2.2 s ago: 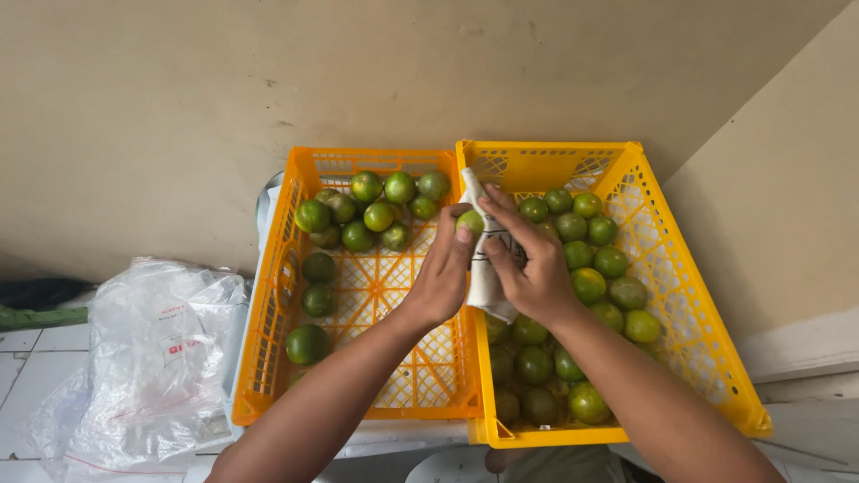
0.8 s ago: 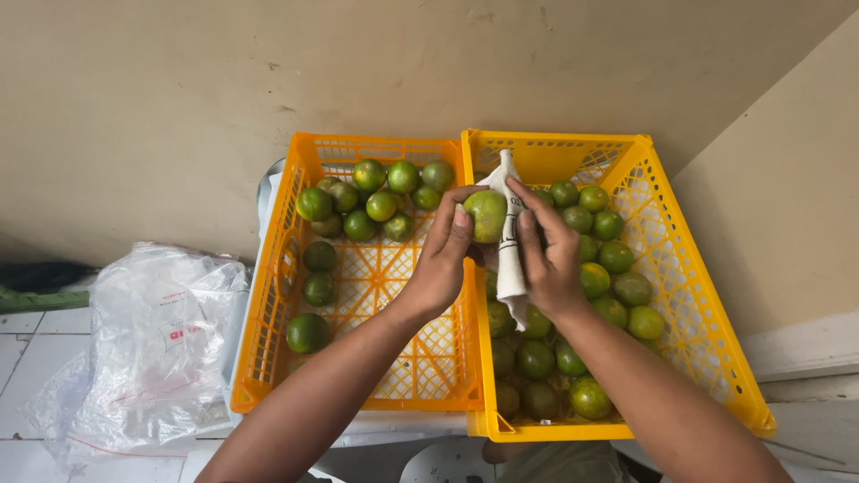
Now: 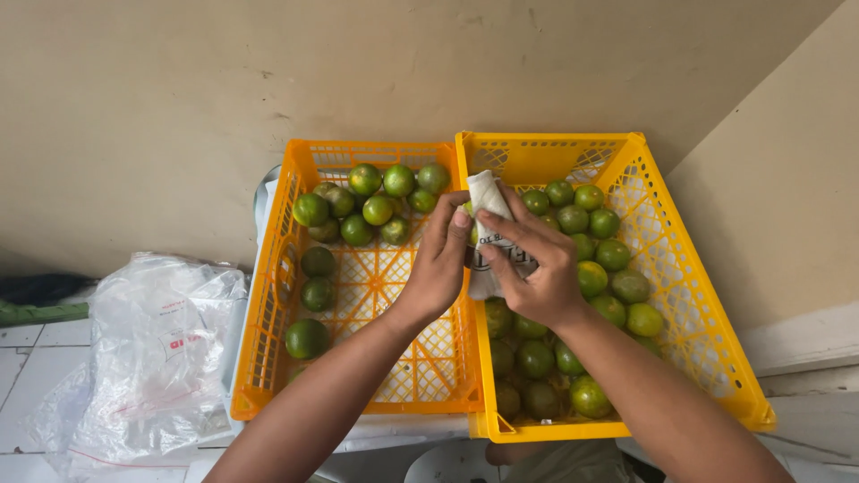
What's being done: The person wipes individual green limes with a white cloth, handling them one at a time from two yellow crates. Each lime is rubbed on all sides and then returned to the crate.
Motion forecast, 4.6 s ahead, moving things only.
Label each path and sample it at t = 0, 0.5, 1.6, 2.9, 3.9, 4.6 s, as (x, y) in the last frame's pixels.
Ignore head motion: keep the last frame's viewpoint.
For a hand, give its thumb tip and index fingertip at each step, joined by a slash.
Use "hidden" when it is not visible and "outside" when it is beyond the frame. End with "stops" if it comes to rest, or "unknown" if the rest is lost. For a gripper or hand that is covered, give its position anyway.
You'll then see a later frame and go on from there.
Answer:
green lime: (476, 221) (476, 216) (495, 215) (482, 214) (488, 211) (495, 222)
white cloth with black print: (490, 240) (491, 238) (507, 249) (499, 241) (500, 251) (499, 250)
left hand: (461, 212)/(480, 199) (465, 212)/(472, 195) (488, 231)/(494, 193) (470, 214)/(478, 197) (468, 212)/(481, 194) (486, 219)/(494, 199)
right hand: (487, 241)/(479, 208) (492, 231)/(488, 197) (526, 216)/(509, 181) (496, 232)/(495, 194) (511, 226)/(510, 178) (521, 224)/(505, 183)

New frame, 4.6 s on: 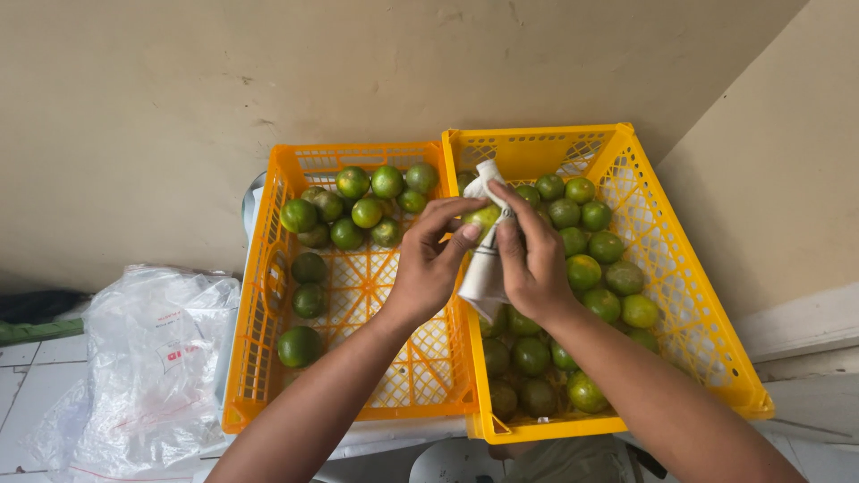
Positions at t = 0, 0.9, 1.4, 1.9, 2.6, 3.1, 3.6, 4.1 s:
green lime: (482, 220) (474, 212) (462, 221) (461, 217) (464, 219) stops
left hand: (473, 218)/(479, 197) (461, 214)/(467, 180) (433, 198)/(458, 196) (436, 207)/(450, 194) (466, 221)/(471, 189) (459, 216)/(468, 187) (468, 220)/(471, 187) (467, 231)/(468, 191)
right hand: (506, 222)/(489, 180) (485, 228)/(485, 184) (469, 245)/(470, 202) (468, 243)/(468, 198) (473, 241)/(477, 197) (476, 242)/(483, 190) (479, 237)/(479, 192) (483, 235)/(482, 189)

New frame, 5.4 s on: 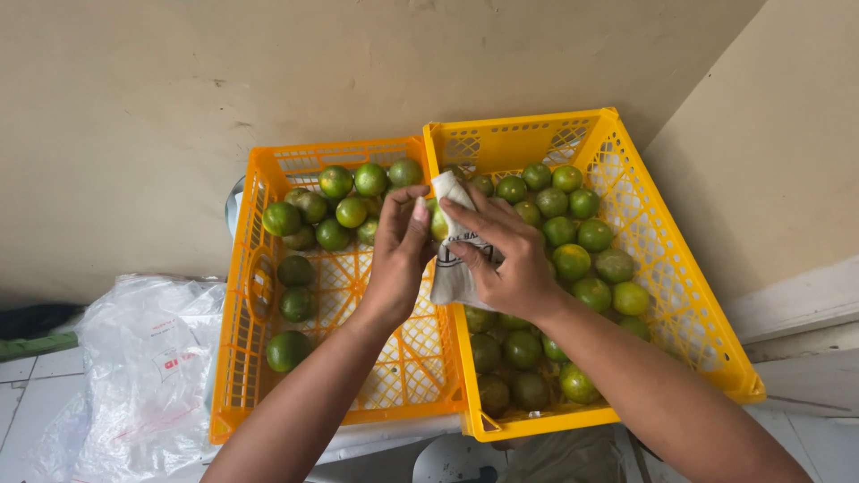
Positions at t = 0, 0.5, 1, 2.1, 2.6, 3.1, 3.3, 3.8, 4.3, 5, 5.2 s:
white cloth with black print: (459, 246) (465, 250) (474, 248) (460, 241) (465, 239) (464, 244) (466, 247) (467, 250) (460, 251) (466, 252) (477, 258)
left hand: (419, 209)/(427, 187) (432, 213)/(443, 183) (420, 204)/(434, 188) (423, 209)/(425, 181) (427, 208)/(434, 183) (418, 210)/(436, 192) (440, 214)/(451, 186) (449, 223)/(455, 196) (415, 203)/(442, 193) (446, 226)/(455, 192) (412, 205)/(439, 196)
right hand: (452, 239)/(442, 199) (459, 234)/(457, 187) (477, 217)/(464, 197) (462, 227)/(448, 200) (457, 235)/(448, 193) (452, 236)/(451, 187) (456, 237)/(451, 191) (459, 237)/(452, 195) (454, 242)/(442, 203) (463, 228)/(454, 201) (477, 220)/(461, 204)

